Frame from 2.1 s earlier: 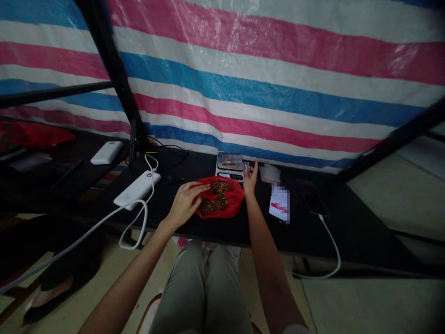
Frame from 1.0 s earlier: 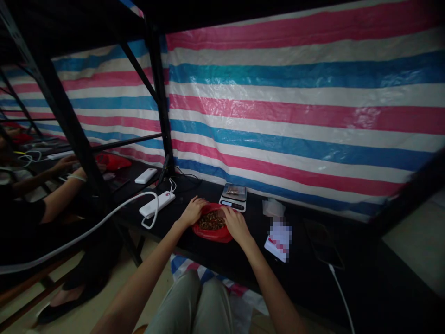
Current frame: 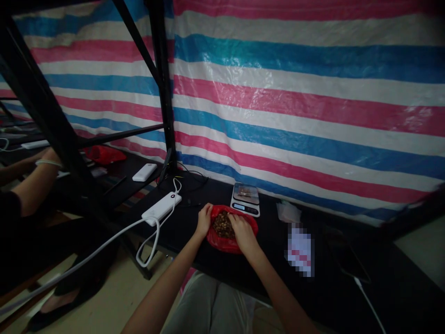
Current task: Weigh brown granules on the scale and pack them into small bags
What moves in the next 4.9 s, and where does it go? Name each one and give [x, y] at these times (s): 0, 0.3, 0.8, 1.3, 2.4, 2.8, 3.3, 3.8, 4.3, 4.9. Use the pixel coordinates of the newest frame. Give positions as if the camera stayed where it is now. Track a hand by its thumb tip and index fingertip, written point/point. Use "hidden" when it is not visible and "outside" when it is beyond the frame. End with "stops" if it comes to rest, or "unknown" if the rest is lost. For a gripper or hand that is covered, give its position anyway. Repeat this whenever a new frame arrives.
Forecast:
red plastic bag of brown granules: [228, 229] [227, 229] [228, 229] [234, 238] stops
small clear plastic cup: hidden [225, 221] [228, 217] [260, 200] [268, 200] [260, 199] [253, 199] [238, 192] [233, 188] [235, 196]
small clear zip bag with granules: [245, 194] [245, 194] [245, 194] [245, 194] [251, 192] [227, 193] [229, 196] [230, 197] [228, 195] [231, 199]
left hand: [212, 206]/[214, 212] [209, 205]/[213, 210] [215, 206]/[218, 212] [227, 217]/[228, 224] [254, 195]/[254, 186] [230, 190]/[230, 186] [234, 201]/[231, 193] stops
right hand: [236, 224]/[227, 216] [230, 226]/[220, 216] [228, 221]/[229, 209] [259, 202]/[265, 196] [268, 203]/[271, 198] [261, 203]/[264, 197] [253, 203]/[254, 196] [240, 194]/[236, 188] [241, 192]/[230, 185] [231, 199]/[231, 194]

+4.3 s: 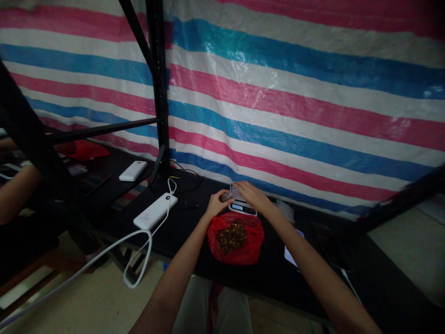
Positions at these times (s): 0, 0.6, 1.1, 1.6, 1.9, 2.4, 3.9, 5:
small clear plastic cup: [234, 189] [236, 197] [251, 189] [265, 193] [267, 208] [266, 210] [234, 232] [264, 201]
small clear zip bag with granules: [227, 196] [230, 199] [243, 193] stops
left hand: [233, 200]/[231, 194] [233, 204]/[231, 196] [221, 191]/[223, 191] [224, 193]/[226, 198] [224, 194]/[226, 201] [227, 197]/[228, 204] [223, 215]/[222, 220] [234, 223]/[235, 228]
right hand: [242, 193]/[232, 186] [232, 201]/[231, 195] [250, 189]/[250, 186] [265, 193]/[265, 191] [265, 212]/[270, 207] [265, 211]/[269, 207] [236, 236]/[230, 228] [266, 205]/[267, 200]

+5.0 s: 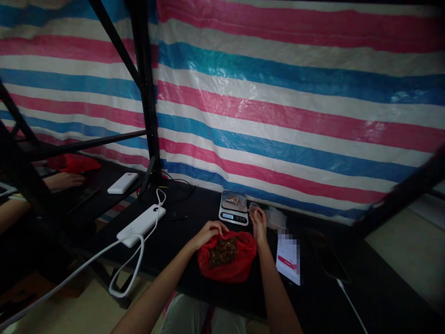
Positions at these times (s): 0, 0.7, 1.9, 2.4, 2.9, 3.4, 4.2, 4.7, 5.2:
small clear plastic cup: [254, 209] [253, 206] [238, 198] [222, 198] [249, 201] [259, 208] [256, 211] stops
small clear zip bag with granules: [234, 200] [241, 199] [228, 205] [222, 207] [223, 206] [227, 198] [234, 200] stops
left hand: [221, 233]/[222, 238] [243, 208]/[244, 194] [226, 211]/[231, 204] [224, 210]/[231, 203] [225, 209]/[230, 202] [232, 202]/[232, 195] [210, 198]/[211, 193] [206, 200]/[211, 200] [207, 201]/[212, 202]
right hand: [256, 212]/[258, 207] [256, 211]/[255, 205] [244, 203]/[245, 197] [229, 204]/[228, 196] [250, 205]/[256, 200] [255, 212]/[258, 207] [253, 216]/[257, 208] [257, 214]/[256, 208] [258, 214]/[256, 209]

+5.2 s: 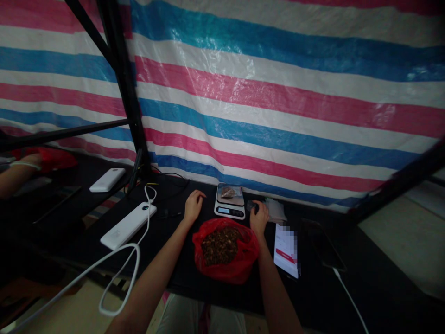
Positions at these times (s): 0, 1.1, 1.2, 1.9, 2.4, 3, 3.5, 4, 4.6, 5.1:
small clear zip bag with granules: [229, 194] [226, 192] [226, 193] [219, 205] [224, 207] [225, 209] [219, 210] stops
left hand: [201, 197]/[206, 198] [203, 197]/[208, 199] [203, 197]/[208, 199] [217, 204]/[218, 201] [219, 211]/[220, 202] [220, 215]/[222, 211] [216, 201]/[216, 202] [215, 199]/[215, 200] [216, 199]/[216, 200] [218, 203]/[218, 205]
right hand: [255, 208]/[253, 202] [232, 192]/[233, 193] [231, 192]/[232, 193] [227, 204]/[224, 202] [233, 203]/[232, 198] [231, 202]/[229, 204] [225, 205]/[222, 205] stops

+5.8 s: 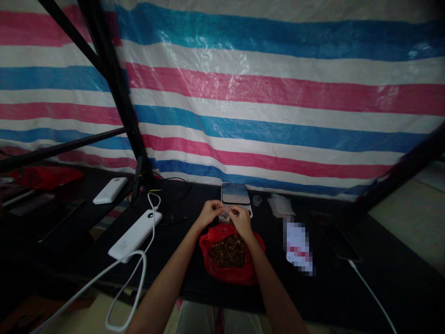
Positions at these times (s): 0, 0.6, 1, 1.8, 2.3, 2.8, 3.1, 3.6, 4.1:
small clear zip bag with granules: [225, 215] [224, 216] [223, 214] [220, 209] [198, 194] [199, 194] [201, 195] [197, 194] [197, 194]
empty small clear zip bag: hidden hidden hidden hidden [279, 204] [276, 204] [275, 204] [227, 194] [230, 199]
left hand: [227, 208]/[226, 211] [226, 208]/[226, 210] [225, 206]/[224, 208] [216, 197]/[215, 202] [196, 195]/[190, 191] [196, 196]/[190, 189] [199, 194]/[195, 187] [228, 210]/[227, 207] [226, 212]/[228, 214]
right hand: [228, 209]/[225, 211] [227, 209]/[225, 208] [228, 207]/[226, 207] [244, 202]/[236, 201] [279, 217]/[281, 208] [280, 217]/[277, 216] [277, 206]/[276, 204] [232, 206]/[232, 206] [232, 209]/[232, 212]

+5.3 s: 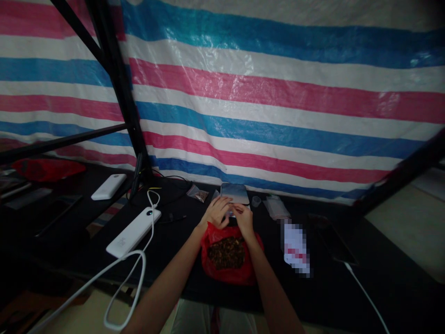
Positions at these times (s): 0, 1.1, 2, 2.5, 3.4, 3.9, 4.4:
small clear plastic cup: [256, 200] [256, 200] [258, 200] [258, 200] [241, 238] [228, 251] [227, 248]
empty small clear zip bag: [230, 208] [225, 207] [231, 194] stops
left hand: [228, 217]/[234, 206] [229, 213]/[228, 201] [226, 206]/[219, 187] [218, 200]/[215, 189] [210, 257]/[207, 246] [213, 250]/[217, 241] [202, 248]/[206, 241]
right hand: [232, 207]/[230, 206] [227, 209]/[227, 209] [239, 195]/[238, 195] [256, 203]/[263, 194] [246, 240]/[237, 235] [234, 257]/[223, 247] [230, 251]/[227, 235]

